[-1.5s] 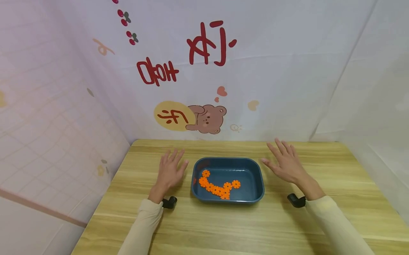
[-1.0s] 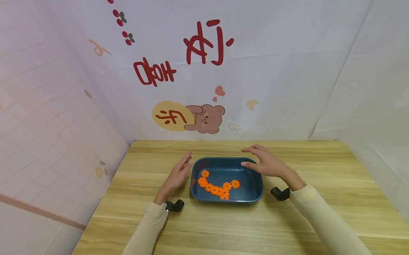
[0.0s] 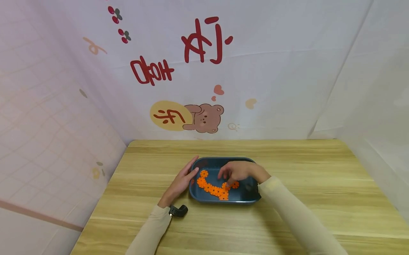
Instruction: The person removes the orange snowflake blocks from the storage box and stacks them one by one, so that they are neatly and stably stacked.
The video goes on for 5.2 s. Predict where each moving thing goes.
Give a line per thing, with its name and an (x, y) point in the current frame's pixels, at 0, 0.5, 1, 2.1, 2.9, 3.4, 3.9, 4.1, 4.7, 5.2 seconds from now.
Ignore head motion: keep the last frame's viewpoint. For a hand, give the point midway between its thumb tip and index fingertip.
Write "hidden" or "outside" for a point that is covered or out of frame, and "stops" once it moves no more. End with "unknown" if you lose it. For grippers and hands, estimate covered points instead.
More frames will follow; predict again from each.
orange snowflake block: (226, 186) (225, 186) (226, 186) (228, 184) (234, 168) (247, 164) (269, 167) (274, 170) (286, 175) (285, 176)
right hand: (223, 185) (225, 188) (226, 189) (227, 186) (233, 168) (248, 164) (270, 168) (276, 169) (288, 173) (288, 175)

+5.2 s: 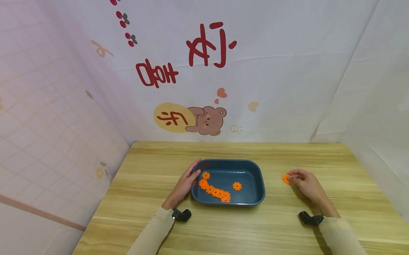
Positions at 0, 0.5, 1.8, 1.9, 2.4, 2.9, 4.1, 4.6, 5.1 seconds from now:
right hand: (290, 177) (290, 177) (285, 170) (282, 168) (262, 164) (242, 173) (236, 188) stops

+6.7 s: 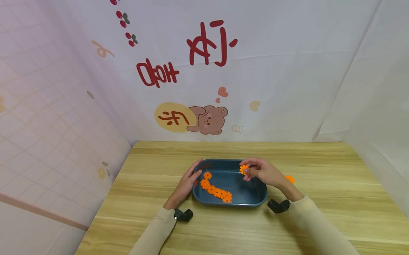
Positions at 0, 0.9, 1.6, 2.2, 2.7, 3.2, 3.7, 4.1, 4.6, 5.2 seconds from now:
orange snowflake block: (244, 169) (270, 167) (290, 171) (291, 177) (290, 179) stops
right hand: (243, 170) (271, 169) (291, 173) (294, 179) (292, 181) (292, 182) (291, 183) (291, 182) (290, 179) (269, 166)

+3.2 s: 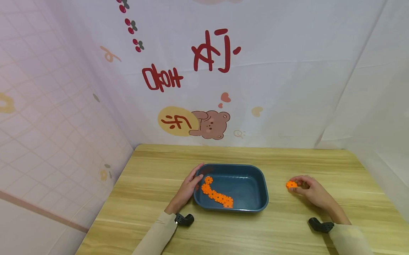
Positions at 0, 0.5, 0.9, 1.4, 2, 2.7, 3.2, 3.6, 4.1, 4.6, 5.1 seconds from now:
right hand: (293, 187) (292, 188) (292, 188) (291, 184) (270, 170) (227, 183) (223, 196) (226, 200) (226, 199) (227, 198) (227, 194)

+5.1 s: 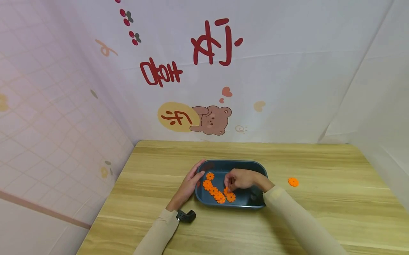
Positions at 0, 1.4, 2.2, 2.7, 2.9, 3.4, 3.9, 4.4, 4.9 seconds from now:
orange snowflake block: (228, 191) (240, 169) (262, 167) (282, 169) (287, 171) (295, 173) (297, 179) stops
right hand: (229, 192) (240, 171) (262, 170) (282, 171) (287, 173) (297, 175) (298, 180) stops

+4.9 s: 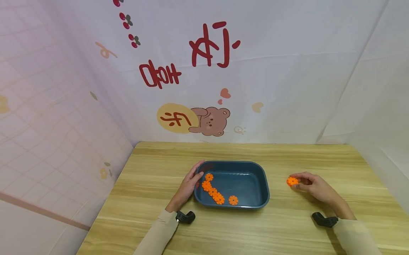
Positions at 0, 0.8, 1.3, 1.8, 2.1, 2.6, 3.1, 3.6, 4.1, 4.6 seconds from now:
right hand: (294, 182) (293, 183) (293, 183) (293, 182) (290, 177) (279, 173) (256, 182) (236, 196) (232, 200) (232, 201)

